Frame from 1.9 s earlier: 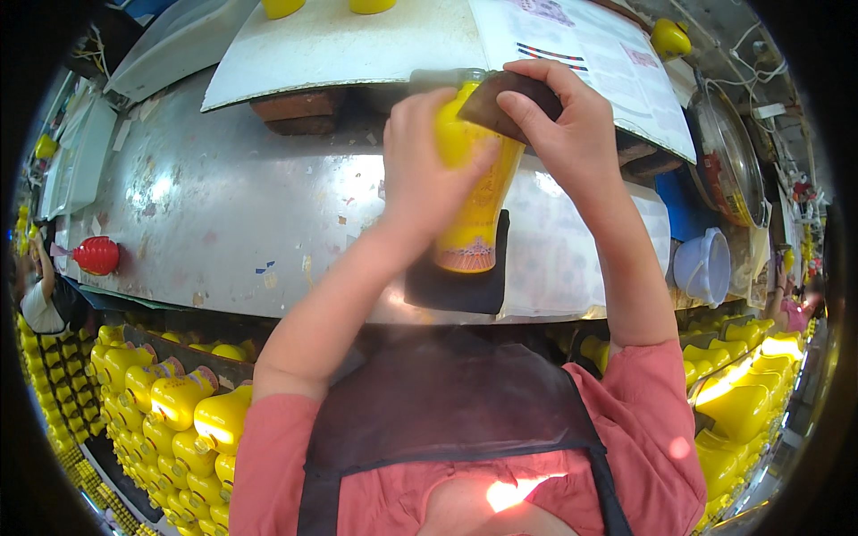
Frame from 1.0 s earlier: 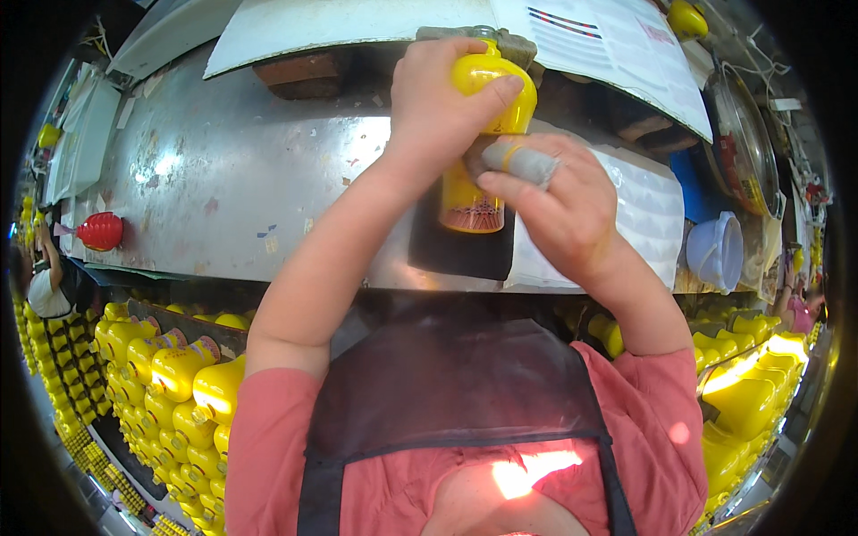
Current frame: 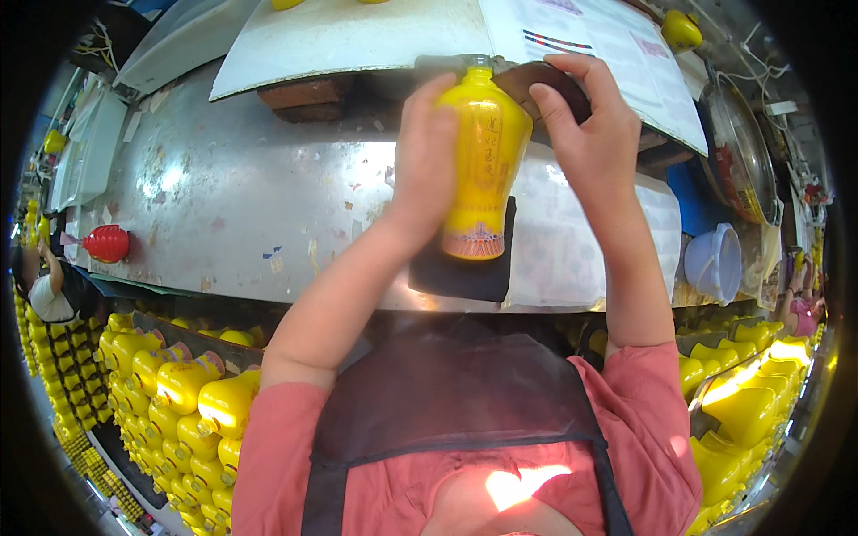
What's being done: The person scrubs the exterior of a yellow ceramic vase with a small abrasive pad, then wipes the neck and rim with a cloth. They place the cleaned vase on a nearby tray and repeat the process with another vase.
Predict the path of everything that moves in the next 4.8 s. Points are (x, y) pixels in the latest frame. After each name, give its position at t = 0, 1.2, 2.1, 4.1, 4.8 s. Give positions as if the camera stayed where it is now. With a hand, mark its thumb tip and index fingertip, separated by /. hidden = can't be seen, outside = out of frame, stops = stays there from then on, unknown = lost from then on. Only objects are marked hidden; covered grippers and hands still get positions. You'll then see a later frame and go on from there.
yellow ceramic vase: (477, 158) (477, 164) (476, 158) (473, 150) (461, 152)
flat brown scraper: (539, 86) (485, 100) (531, 177) (502, 187) (541, 193)
left hand: (452, 113)/(447, 83) (440, 88)/(457, 75) (475, 144)/(430, 86) (478, 240)/(448, 154) (458, 240)/(421, 156)
right hand: (534, 88)/(546, 66) (501, 132)/(480, 119) (540, 190)/(548, 174) (511, 216)/(510, 202) (551, 189)/(548, 169)

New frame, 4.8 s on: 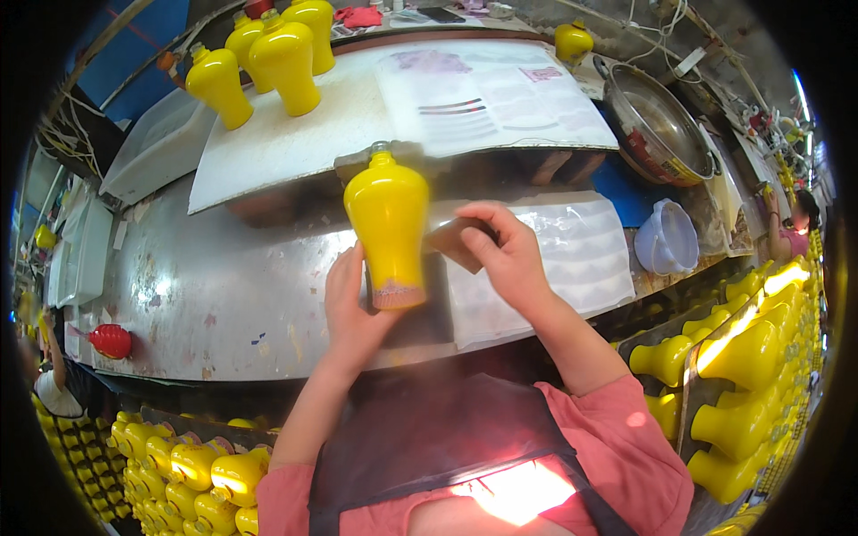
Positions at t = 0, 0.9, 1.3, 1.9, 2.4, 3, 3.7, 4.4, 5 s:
flat brown scraper: (457, 243) (481, 104) (530, 130) (545, 193) (567, 179) (510, 165) (476, 220) (446, 268) (445, 267)
purple flower decal: (445, 63) (438, 61) (491, 76) (506, 118) (514, 146) (408, 139) (390, 233) stops
left hand: (407, 301)/(358, 239) (398, 270)/(358, 224) (398, 271)/(359, 224) (396, 251)/(350, 205) (392, 233)/(361, 190) (399, 238)/(368, 194) (405, 206)/(371, 174) (412, 253)/(355, 201) (402, 244)/(347, 195)
right hand: (465, 236)/(457, 221) (466, 77)/(461, 69) (518, 99)/(517, 101) (533, 146)/(518, 129) (527, 134)/(532, 137) (428, 119)/(434, 125) (415, 283)/(420, 274) (410, 210)/(389, 175) (407, 221)/(377, 183)

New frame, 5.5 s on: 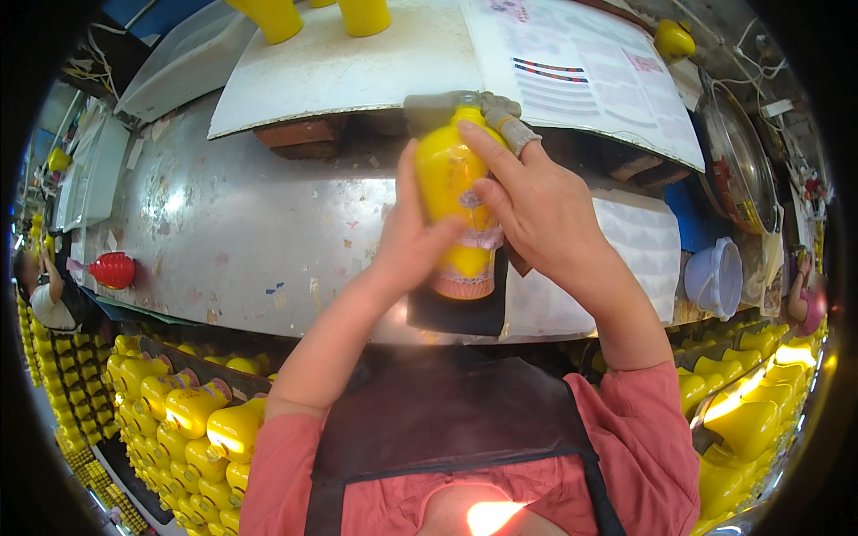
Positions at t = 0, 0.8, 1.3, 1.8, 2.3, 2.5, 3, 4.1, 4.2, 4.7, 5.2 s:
flat brown scraper: (519, 259) (534, 286) (520, 284) (525, 253) (531, 260) (521, 263) (526, 262) (514, 265) (517, 265) (514, 283) (513, 289)
left hand: (457, 221)/(409, 144) (428, 216)/(419, 173) (452, 218)/(406, 150) (477, 217)/(418, 142) (472, 213)/(418, 145) (472, 215)/(418, 146) (483, 219)/(422, 145) (448, 151)/(445, 128) (437, 148)/(444, 126) (463, 214)/(463, 147) (466, 220)/(465, 150)
right hand: (483, 195)/(469, 131) (497, 229)/(523, 155) (491, 224)/(522, 151) (482, 183)/(459, 138) (498, 185)/(504, 127) (494, 194)/(507, 130) (498, 199)/(506, 132) (481, 199)/(502, 129) (487, 196)/(504, 129) (486, 221)/(521, 146) (481, 234)/(521, 150)

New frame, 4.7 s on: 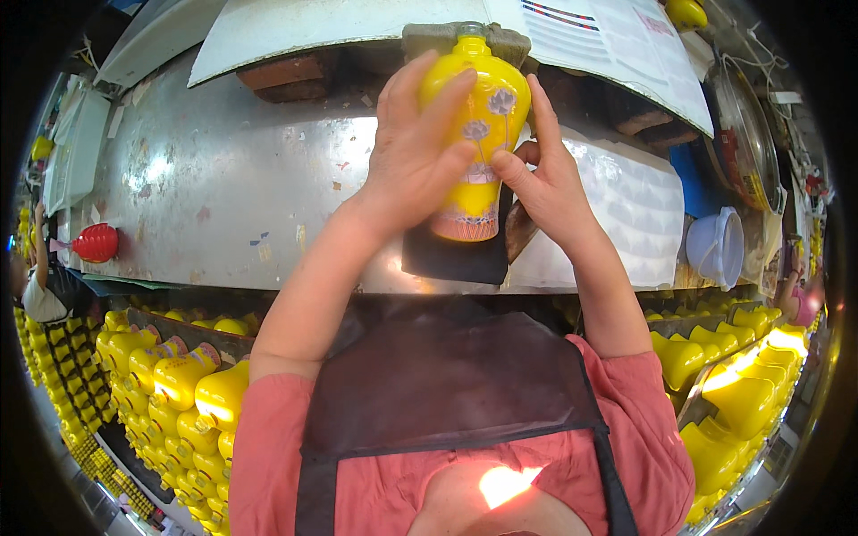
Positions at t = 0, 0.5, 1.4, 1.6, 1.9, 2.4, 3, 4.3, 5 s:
flat brown scraper: (519, 228) (517, 234) (524, 238) (524, 237) (532, 236) (528, 244) (520, 240) (525, 237) (547, 193)
left hand: (465, 150)/(467, 79) (468, 157)/(469, 82) (461, 158)/(459, 80) (463, 159)/(459, 79) (439, 147)/(404, 70) (448, 164)/(412, 93) (471, 173)/(417, 98) (452, 169)/(411, 94) (451, 139)/(415, 68)
right hand: (491, 159)/(527, 86) (485, 173)/(527, 90) (490, 168)/(525, 92) (492, 169)/(526, 94) (502, 162)/(529, 93) (496, 168)/(532, 99) (491, 161)/(533, 96) (494, 166)/(524, 99) (514, 109)/(525, 70)

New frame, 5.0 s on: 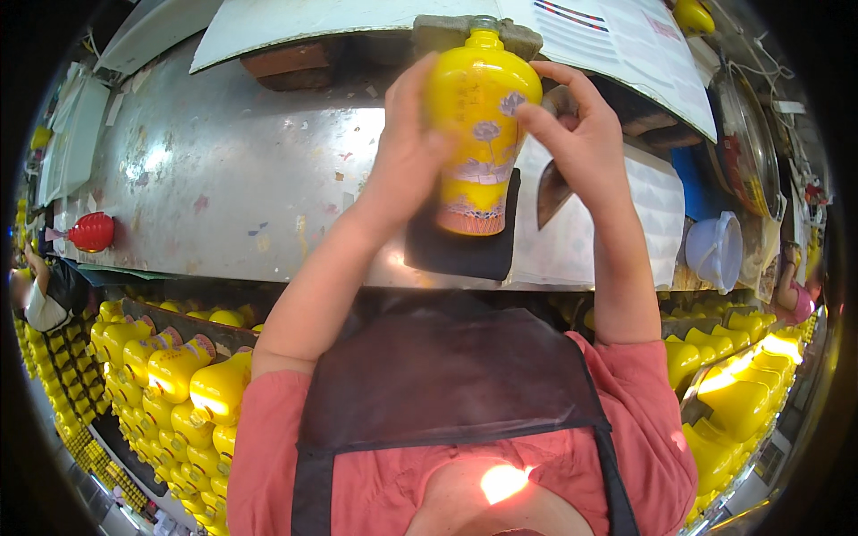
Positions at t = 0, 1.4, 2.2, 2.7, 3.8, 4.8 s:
flat brown scraper: (552, 190) (539, 179) (557, 187) (495, 86) (543, 210) (533, 187)
purple flower decal: (487, 131) (493, 136) (499, 139) (499, 139) (479, 124) (474, 110)
left hand: (458, 132)/(423, 60) (495, 158)/(458, 66) (503, 166)/(452, 64) (499, 162)/(445, 60) (470, 127)/(435, 58) (496, 138)/(444, 48)
right hand: (523, 104)/(535, 67) (499, 114)/(480, 67) (513, 126)/(498, 67) (516, 81)/(504, 51) (538, 148)/(534, 125) (516, 129)/(501, 109)

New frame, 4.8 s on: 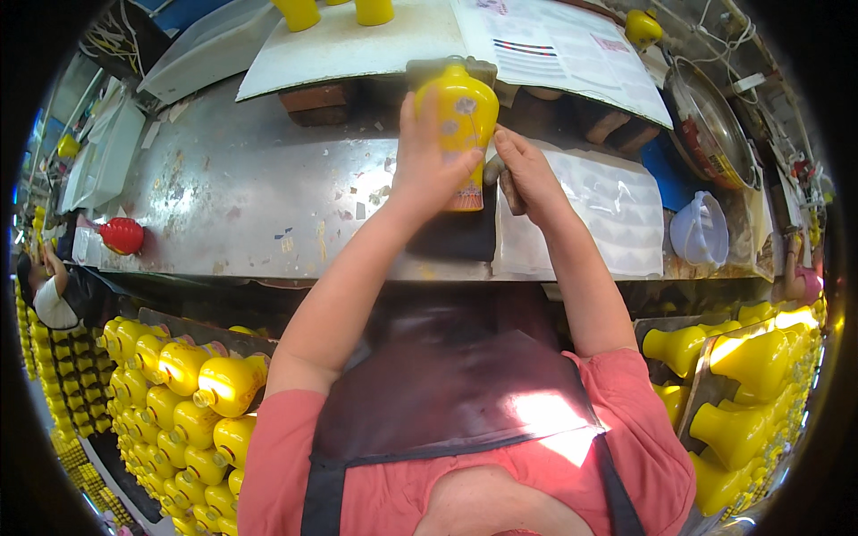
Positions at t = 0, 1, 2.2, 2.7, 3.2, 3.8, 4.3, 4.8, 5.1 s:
flat brown scraper: (512, 192) (517, 176) (489, 135) (482, 140) (515, 136) (499, 169) (455, 184) (446, 180) (492, 120)
purple flower decal: (454, 129) (457, 130) (455, 135) (445, 137) (451, 134) (481, 138) stops
left hand: (474, 150)/(428, 84) (480, 154)/(429, 88) (442, 123)/(411, 103) (475, 169)/(405, 114) (468, 218)/(437, 138) (453, 197)/(417, 138) (435, 158)/(427, 124) (418, 137)/(418, 110) (448, 104)/(425, 85)
right hand: (490, 142)/(481, 133) (510, 131)/(500, 126) (503, 149)/(505, 139) (480, 141)/(494, 121) (505, 138)/(515, 133) (493, 178)/(499, 165) (468, 211)/(454, 191) (468, 212)/(444, 191) (511, 131)/(498, 109)

